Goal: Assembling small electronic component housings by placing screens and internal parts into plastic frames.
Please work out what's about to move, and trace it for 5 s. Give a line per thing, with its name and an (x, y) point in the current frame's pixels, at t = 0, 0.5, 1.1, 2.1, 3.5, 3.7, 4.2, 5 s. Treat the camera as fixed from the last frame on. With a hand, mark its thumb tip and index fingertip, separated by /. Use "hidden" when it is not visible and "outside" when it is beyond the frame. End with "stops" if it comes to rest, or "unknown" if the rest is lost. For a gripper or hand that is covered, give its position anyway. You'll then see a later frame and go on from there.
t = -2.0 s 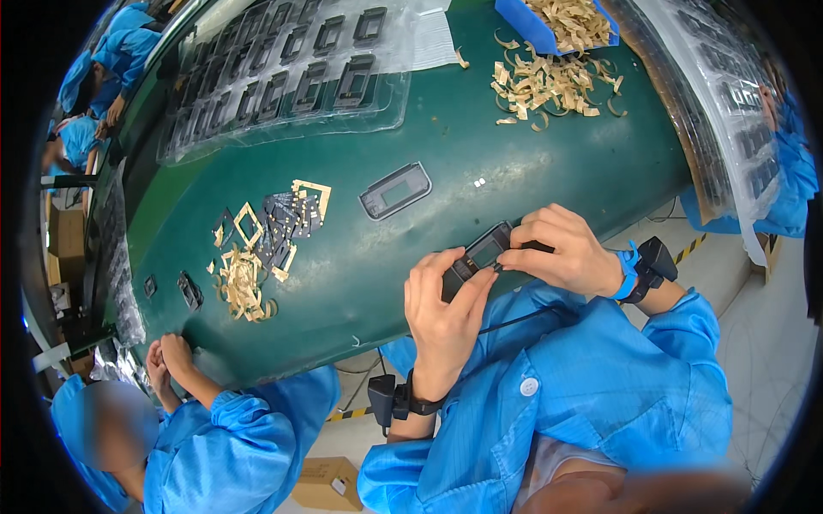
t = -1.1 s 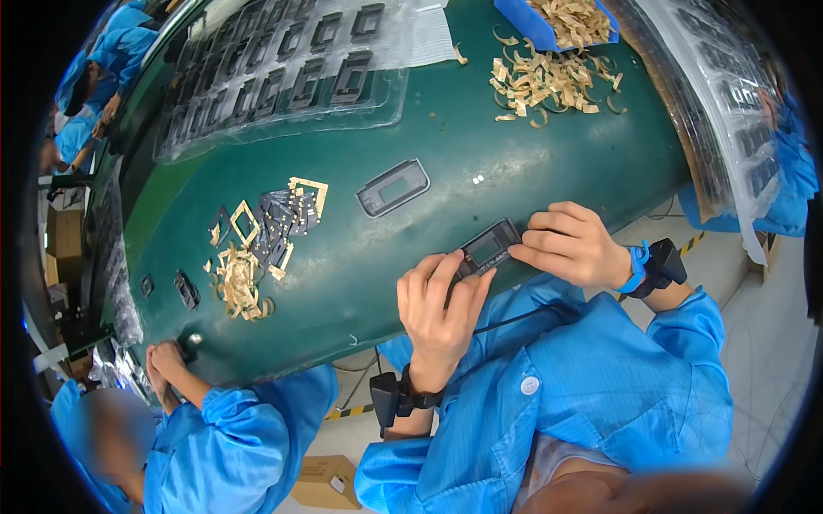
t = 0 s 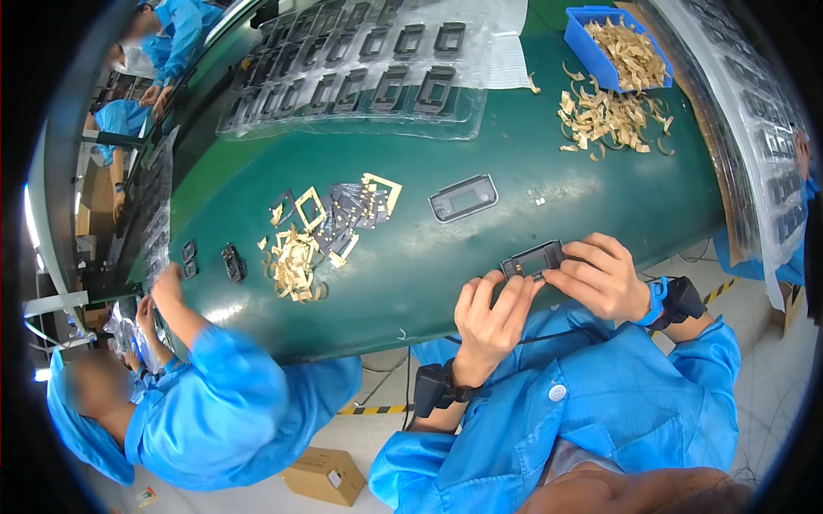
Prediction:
dark plastic housing: (532, 261) (530, 212) (474, 173) stops
dark plastic housing: (463, 198) (463, 198) (490, 241) hidden (490, 214) stops
black flexible adhesive frame with tan backing: hidden hidden hidden (446, 224) (523, 262) stops
tan-backed adhesive frame: (310, 208) (310, 208) (315, 206) (302, 154) stops
left hand: (533, 282)/(528, 278) (480, 239)/(467, 225) (310, 202)/(296, 192) (429, 223)/(422, 210) (522, 285)/(505, 286) (517, 288)/(498, 289) (515, 285)/(489, 273) (511, 297)/(503, 286)
right hand: (562, 283)/(554, 271) (556, 228)/(569, 220) (484, 232)/(490, 220) (460, 228)/(459, 219) (546, 270)/(551, 264) (543, 272)/(551, 265) (537, 277)/(553, 261) (540, 287)/(550, 268)

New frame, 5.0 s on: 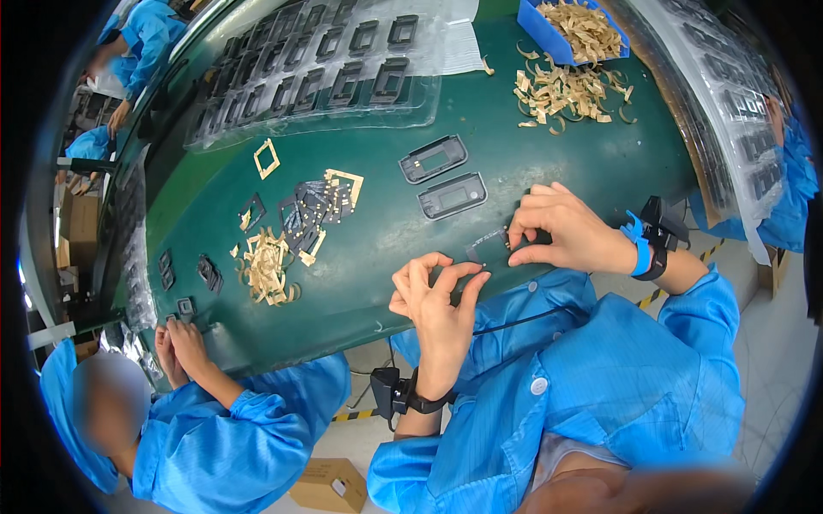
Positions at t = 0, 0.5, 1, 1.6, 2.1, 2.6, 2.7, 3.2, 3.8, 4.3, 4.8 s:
black flexible adhesive frame with tan backing: (490, 248) (488, 252) (490, 248) (496, 242) (501, 250) (498, 253) (498, 253) (495, 255) (495, 262) (497, 256) (507, 239)
left hand: (485, 279)/(476, 269) (483, 272)/(468, 270) (484, 266)/(463, 249) (481, 246)/(478, 243) (484, 265)/(487, 246) (485, 286)/(489, 257) (487, 288)/(491, 258) (472, 306)/(477, 269) (491, 288)/(485, 281) (482, 287)/(470, 279) (495, 269)/(493, 262)
right hand: (513, 266)/(521, 246) (510, 259)/(523, 244) (512, 233)/(513, 218) (512, 227)/(513, 218) (513, 241)/(515, 229) (530, 253)/(513, 242) (531, 255)/(512, 243) (536, 255)/(516, 239) (519, 266)/(525, 254) (522, 251)/(513, 233) (525, 234)/(521, 224)

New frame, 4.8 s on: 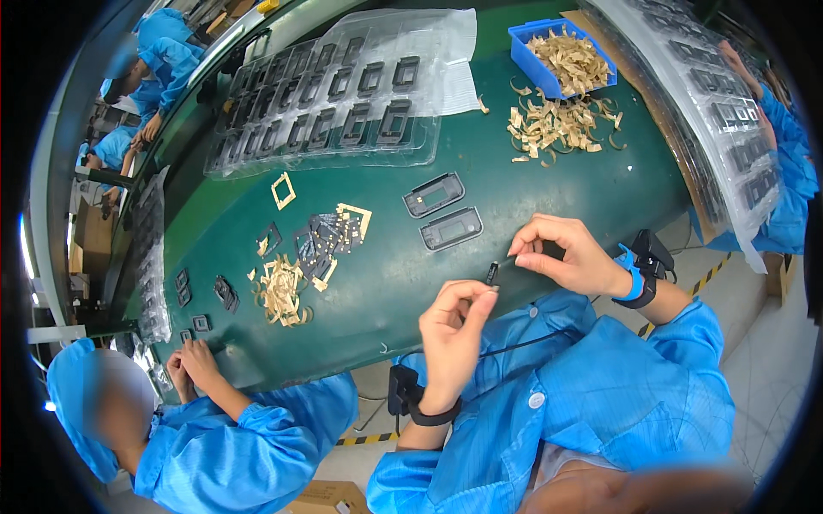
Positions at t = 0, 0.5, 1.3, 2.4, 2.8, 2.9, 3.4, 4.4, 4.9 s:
black flexible adhesive frame with tan backing: (502, 266) (491, 294) (491, 297) (470, 250) (472, 251) (469, 251) (469, 251) (494, 269) (504, 274)
right hand: (519, 260)/(515, 252) (500, 278)/(501, 268) (512, 298)/(506, 294) (493, 276)/(494, 264) (490, 269)/(496, 266) (490, 268)/(495, 266) (489, 267)/(491, 269) (509, 296)/(505, 285) (511, 302)/(510, 292)

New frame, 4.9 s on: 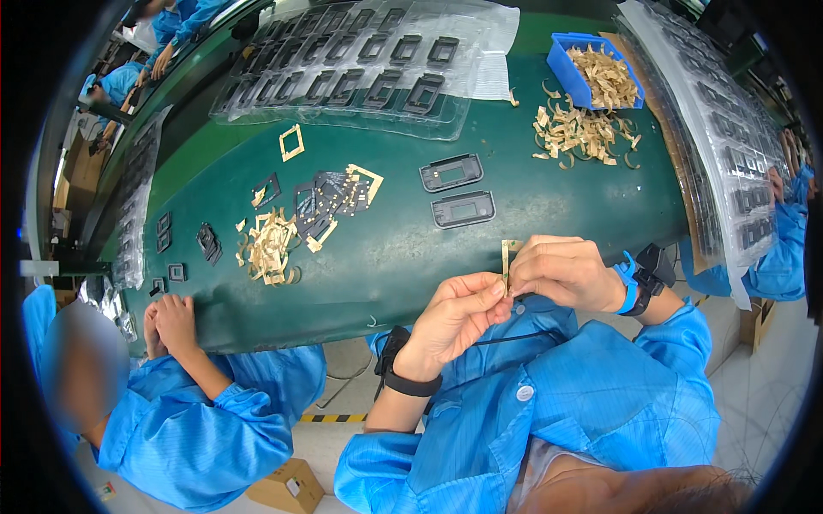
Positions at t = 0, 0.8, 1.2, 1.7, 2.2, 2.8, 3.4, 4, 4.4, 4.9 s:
black flexible adhesive frame with tan backing: (511, 263) (503, 269) (508, 269) (497, 300) (492, 242) (499, 248) (501, 248) (534, 281) (548, 336) (539, 337)
left hand: (494, 282)/(510, 285) (477, 281)/(494, 281) (484, 279)/(495, 284) (470, 289)/(478, 305) (485, 260)/(492, 246) (489, 274)/(490, 256) (490, 271)/(488, 243) (500, 314)/(511, 297) (521, 362)/(531, 360) (516, 364)/(532, 356)
right hand: (514, 292)/(515, 281) (567, 205)/(573, 200) (530, 297)/(528, 285) (540, 232)/(538, 213) (514, 242)/(511, 225) (509, 274)/(511, 260) (505, 277)/(510, 263) (566, 190)/(565, 180) (536, 328)/(532, 312) (537, 327)/(533, 313)

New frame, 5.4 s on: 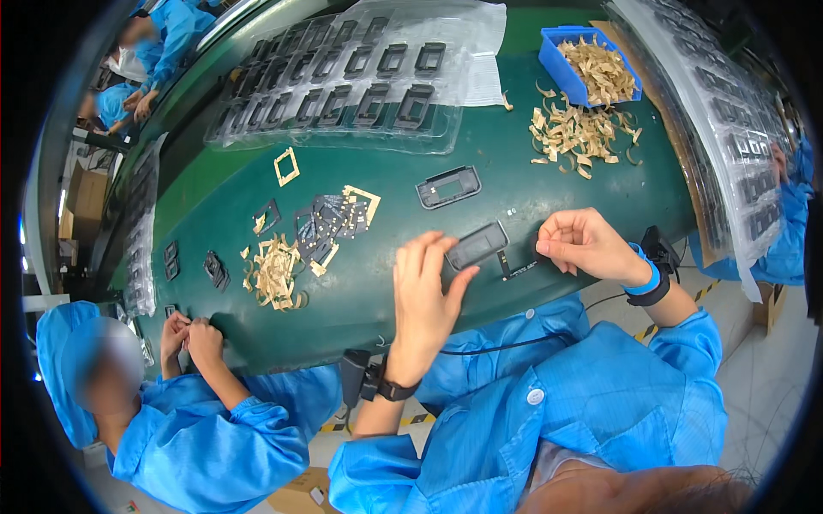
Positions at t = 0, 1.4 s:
dark plastic housing: (477, 245) (484, 271)
black flexible adhesive frame with tan backing: (517, 265) (491, 273)
left hand: (470, 269)/(453, 240) (480, 304)/(482, 281)
right hand: (537, 248)/(539, 252) (514, 265)/(523, 267)

